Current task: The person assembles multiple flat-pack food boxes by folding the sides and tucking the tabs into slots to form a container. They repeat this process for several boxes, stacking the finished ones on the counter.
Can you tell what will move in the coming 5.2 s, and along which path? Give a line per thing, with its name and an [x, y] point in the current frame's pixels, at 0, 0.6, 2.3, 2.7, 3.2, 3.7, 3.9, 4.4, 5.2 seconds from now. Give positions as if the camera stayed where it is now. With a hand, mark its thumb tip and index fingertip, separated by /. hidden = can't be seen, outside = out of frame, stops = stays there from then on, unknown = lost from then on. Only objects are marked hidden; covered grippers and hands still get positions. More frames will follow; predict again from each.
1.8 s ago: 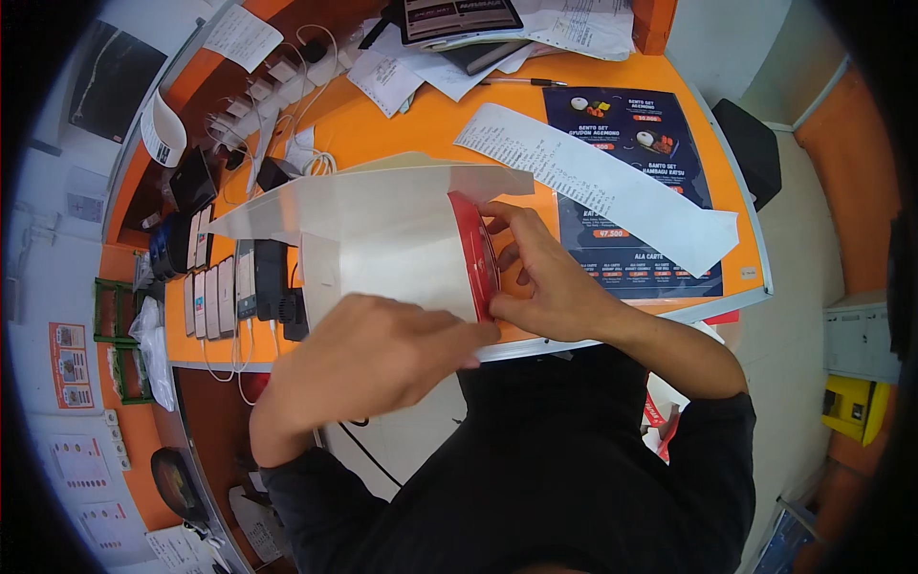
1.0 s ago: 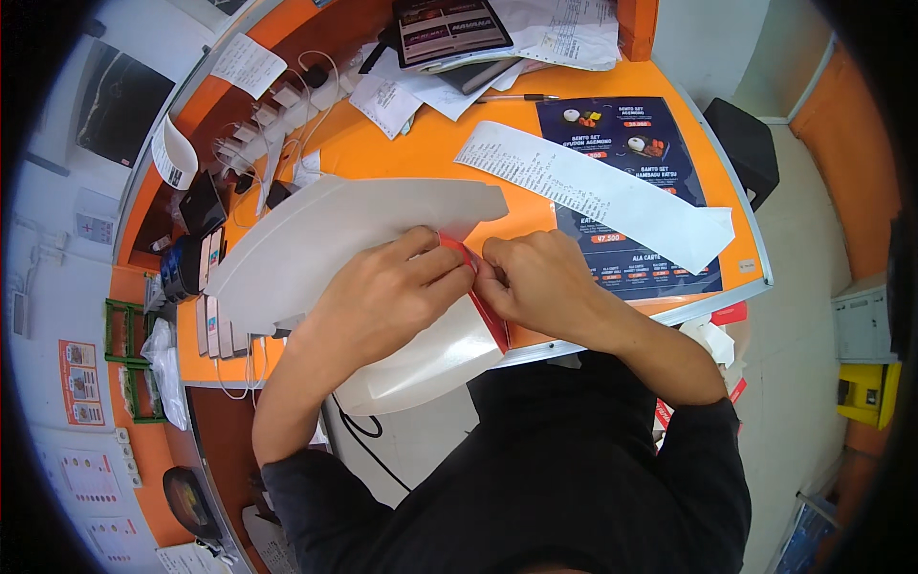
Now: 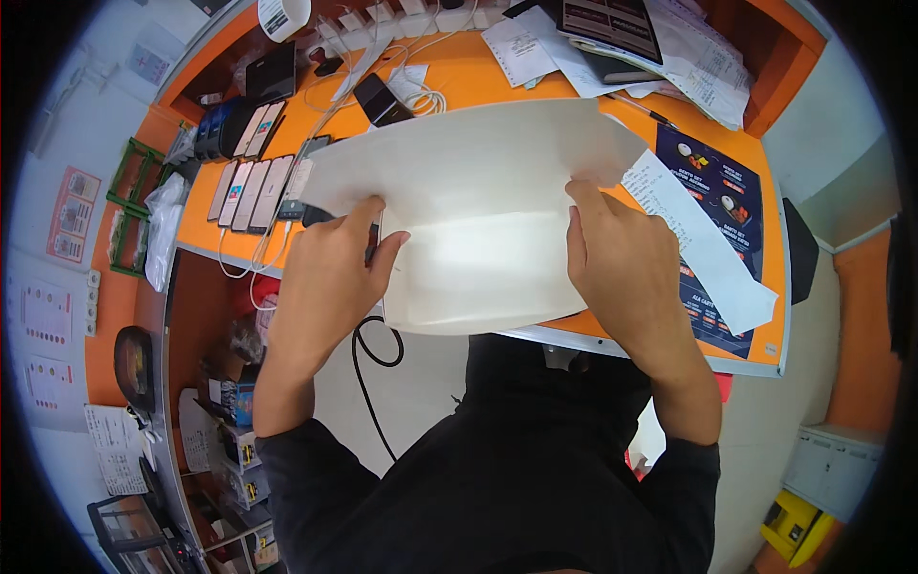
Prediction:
red and white food box: [476, 215] [479, 221] [509, 187] [509, 187] [509, 187] [464, 220] [459, 200] hidden hidden
red and white food box: hidden hidden [647, 432] [631, 429] [774, 467] [547, 144] [539, 138] [500, 141] [493, 146]
left hand: [395, 240]/[380, 212] [393, 239]/[390, 217] [582, 489]/[614, 480] [584, 537]/[611, 528] [478, 446]/[507, 414] [445, 212]/[435, 172] [455, 232]/[443, 161] [446, 283]/[443, 247] [549, 286]/[591, 249]
right hand: [580, 218]/[579, 197] [592, 235]/[586, 207] [666, 442]/[670, 443] [605, 425]/[605, 433] [734, 464]/[743, 462] [542, 337]/[527, 307] [507, 284]/[496, 264] [483, 290]/[465, 263] [600, 221]/[598, 182]

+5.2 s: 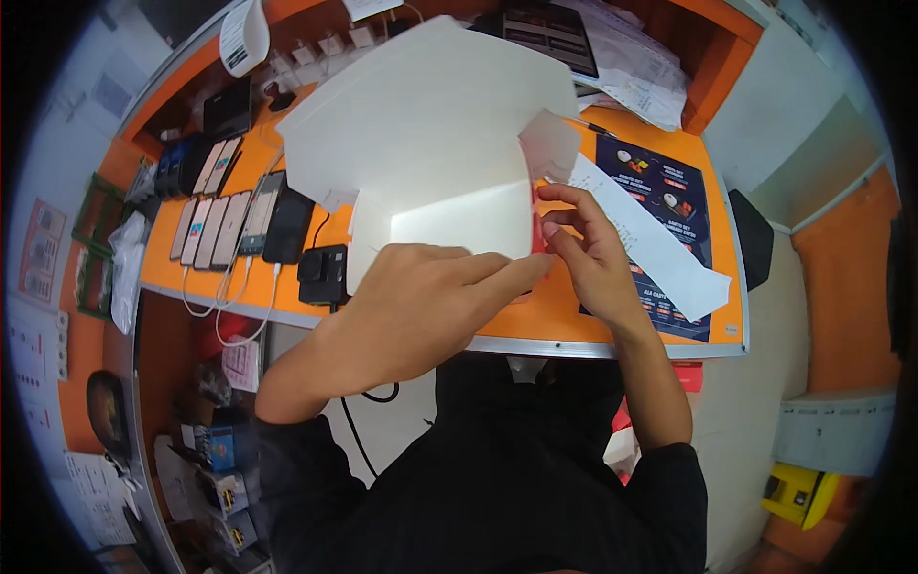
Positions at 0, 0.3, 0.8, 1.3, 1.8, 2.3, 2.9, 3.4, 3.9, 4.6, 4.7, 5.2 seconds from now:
red and white food box: [438, 169] [418, 168] [422, 182] [423, 186] [424, 187] [423, 193] [414, 220] [403, 197] [392, 198] [400, 208] [400, 203] [421, 203]
left hand: [500, 296]/[536, 256] [496, 288]/[519, 251] [473, 319]/[520, 281] [475, 326]/[516, 288] [475, 328]/[504, 293] [458, 327]/[487, 293] [445, 309]/[478, 283] [448, 228]/[478, 213] [450, 229]/[472, 211] [459, 236]/[475, 225] [469, 235]/[487, 221] [365, 326]/[368, 312]
right hand: [545, 231]/[540, 195] [518, 250]/[521, 207] [526, 277]/[517, 214] [525, 284]/[514, 216] [514, 279]/[518, 210] [499, 293]/[508, 211] [507, 280]/[514, 217] [495, 236]/[506, 225] [494, 222]/[501, 229] [510, 228]/[514, 238] [515, 224]/[519, 235] [510, 232]/[531, 249]

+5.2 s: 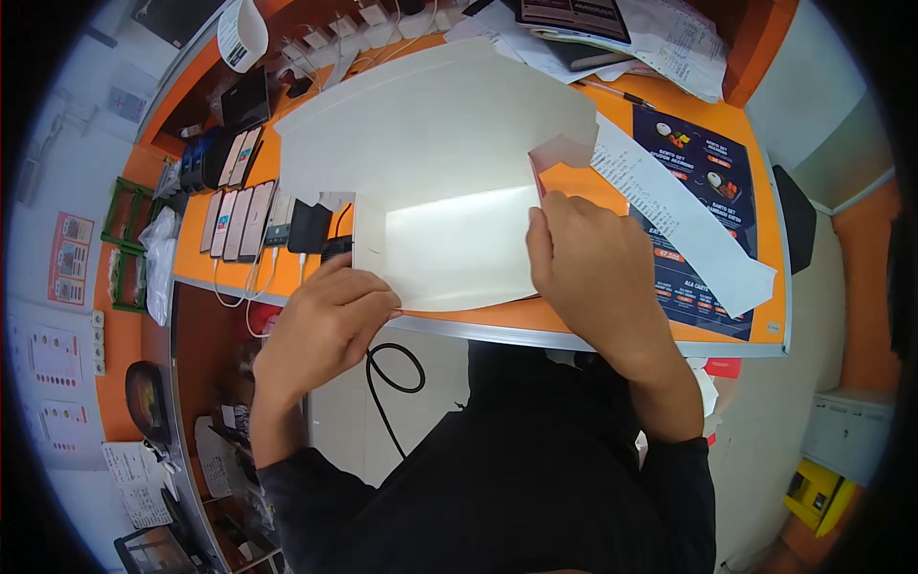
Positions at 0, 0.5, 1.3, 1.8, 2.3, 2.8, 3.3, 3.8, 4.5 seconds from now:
red and white food box: [445, 187] [449, 189] [423, 173] [436, 168] [489, 211] [564, 205] [564, 205] [564, 205] hidden
red and white food box: hidden hidden hidden [710, 388] [677, 373] [753, 396] [744, 368] [634, 224] [562, 150]
left hand: [388, 318]/[390, 305] [391, 296]/[382, 275] [333, 243]/[338, 204] [325, 206]/[334, 174] [366, 200]/[365, 174] [345, 254]/[338, 205] [683, 444]/[733, 355] [439, 46]/[456, 13] [385, 79]/[383, 51]
right hand: [538, 217]/[562, 236] [559, 223]/[576, 235] [519, 223]/[528, 158] [739, 387]/[741, 386] [647, 359]/[660, 356] [760, 443]/[765, 445] [588, 440]/[610, 459] [686, 460]/[830, 338] [658, 292]/[675, 140]

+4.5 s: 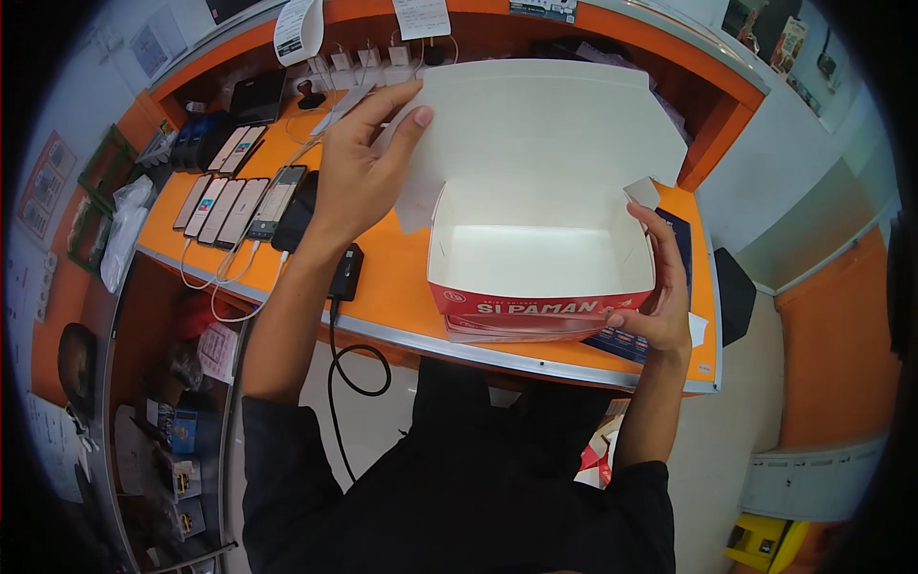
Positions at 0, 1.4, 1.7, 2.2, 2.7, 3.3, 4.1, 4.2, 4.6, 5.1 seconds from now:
red and white food box: [542, 201] [507, 193] [504, 198] [497, 222] [480, 224] [470, 230] [468, 232] [468, 229] [466, 211] [476, 225]
left hand: [427, 113]/[428, 91] [547, 329]/[586, 314] [532, 333]/[572, 318] [525, 341]/[562, 327] [529, 268]/[552, 262] [521, 274]/[535, 267] [377, 237]/[377, 214] [375, 237]/[376, 218] [330, 221]/[323, 197] [512, 451]/[524, 445]
right hand: [605, 320]/[629, 206] [581, 291]/[599, 225] [574, 306]/[580, 242] [559, 314]/[578, 247] [565, 272]/[569, 272] [557, 263]/[559, 270] [555, 272]/[546, 243] [559, 271]/[545, 245] [561, 317]/[570, 281] [622, 441]/[622, 441]

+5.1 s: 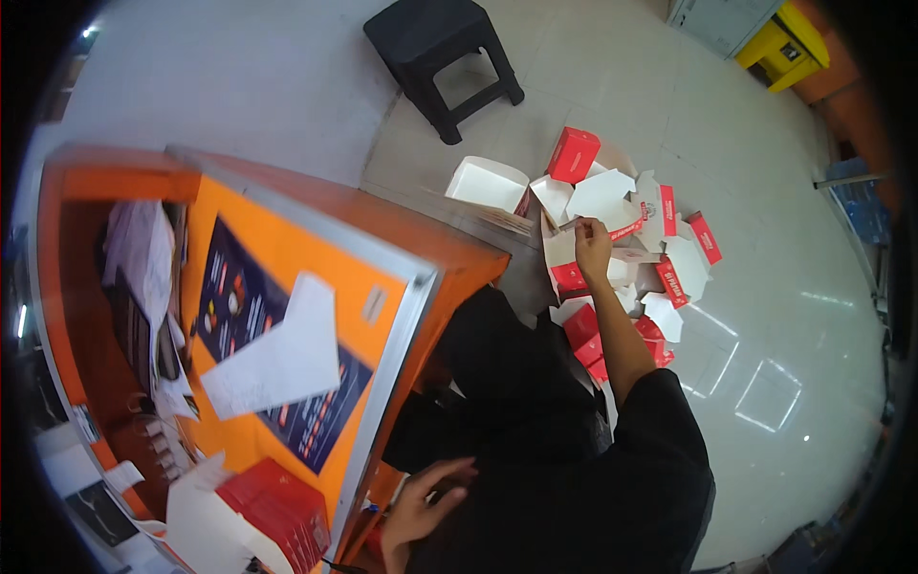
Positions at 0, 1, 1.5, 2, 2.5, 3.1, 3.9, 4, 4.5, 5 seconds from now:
red and white food box: [567, 258] [593, 231] outside outside [217, 538] [223, 543] [230, 534] [231, 534] [240, 545] [239, 535]
left hand: [464, 494]/[471, 467] [521, 467]/[514, 427] outside outside outside [302, 560]/[268, 549] [310, 558]/[279, 544] [314, 556]/[288, 539] [261, 544]/[246, 531] [256, 526]/[245, 515]
right hand: [573, 227]/[573, 225] [640, 234]/[646, 218] outside outside/[149, 506] [306, 539]/[187, 523] [266, 499]/[206, 503] [300, 515]/[245, 483] [303, 518]/[245, 485] [292, 511]/[261, 502] [266, 481]/[254, 481]

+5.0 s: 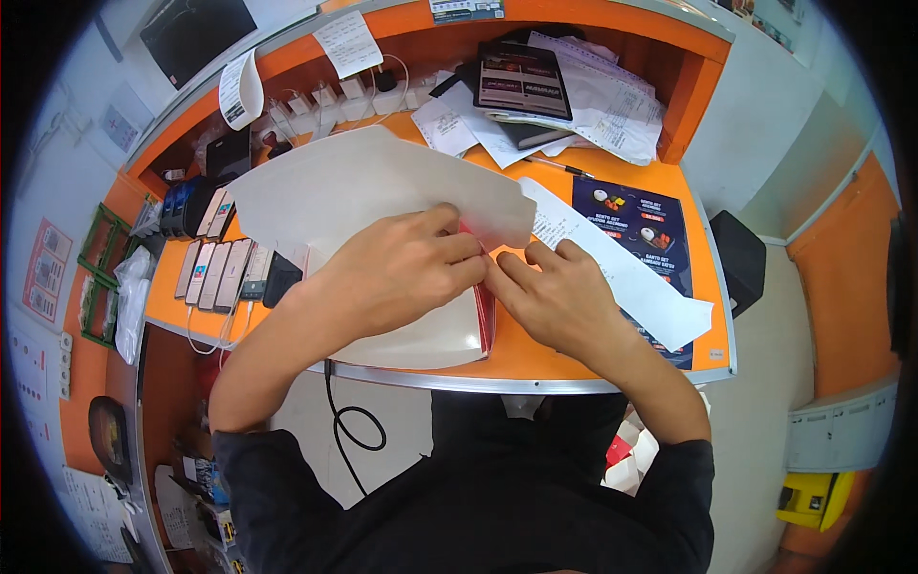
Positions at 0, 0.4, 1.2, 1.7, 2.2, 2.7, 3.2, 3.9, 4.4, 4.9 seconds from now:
red and white food box: hidden hidden hidden hidden hidden [615, 432] [622, 428] [725, 426] [602, 395] [404, 281]
left hand: [451, 279]/[468, 263] [459, 284]/[470, 272] [318, 263]/[317, 251] [316, 270]/[314, 258] [422, 519]/[424, 492] [534, 452]/[540, 444] [546, 455]/[555, 444] [688, 478]/[731, 440] [441, 315]/[472, 279] [208, 172]/[231, 143]
right hand: [508, 284]/[503, 268] [498, 289]/[490, 260] [514, 282]/[482, 259] [509, 287]/[478, 257] [635, 396]/[659, 382] [614, 427]/[621, 426] [615, 449]/[621, 444] [705, 502]/[720, 485] outside/[730, 556] [547, 423]/[599, 168]

